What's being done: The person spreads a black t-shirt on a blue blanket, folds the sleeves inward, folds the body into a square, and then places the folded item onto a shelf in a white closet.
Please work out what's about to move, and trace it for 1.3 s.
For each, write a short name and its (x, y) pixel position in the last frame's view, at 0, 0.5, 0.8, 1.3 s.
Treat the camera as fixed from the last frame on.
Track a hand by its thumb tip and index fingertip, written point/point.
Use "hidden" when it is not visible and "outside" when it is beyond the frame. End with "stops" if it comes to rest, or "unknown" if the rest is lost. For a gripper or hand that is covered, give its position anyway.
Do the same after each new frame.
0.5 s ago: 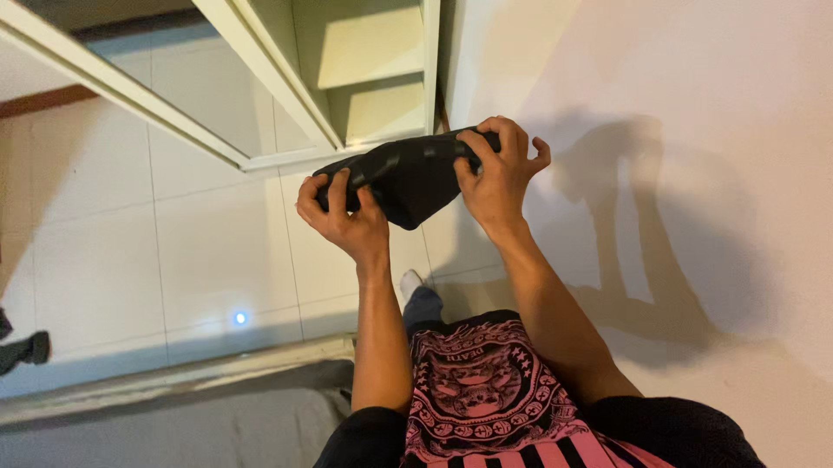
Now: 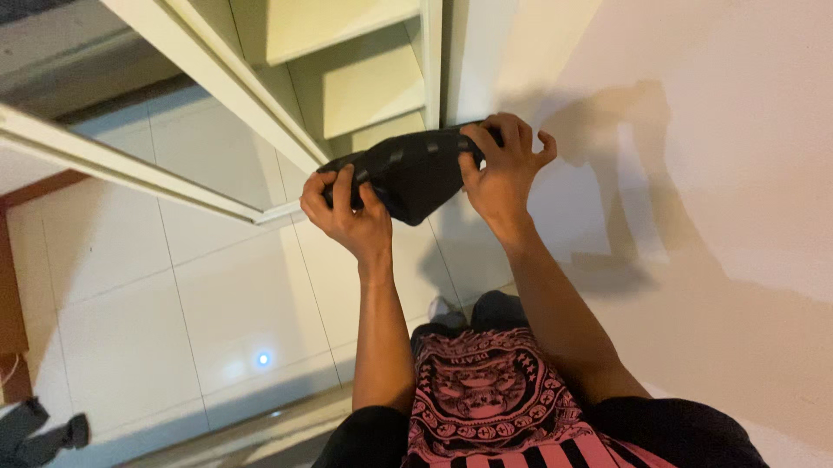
folded black t-shirt: (413, 173) (419, 174) (417, 180) (400, 163)
left hand: (364, 184)/(352, 168) (369, 185)/(358, 167) (365, 186)/(356, 170) (342, 164)/(326, 151)
right hand: (465, 151)/(464, 137) (475, 151)/(473, 136) (474, 155)/(472, 138) (456, 132)/(455, 111)

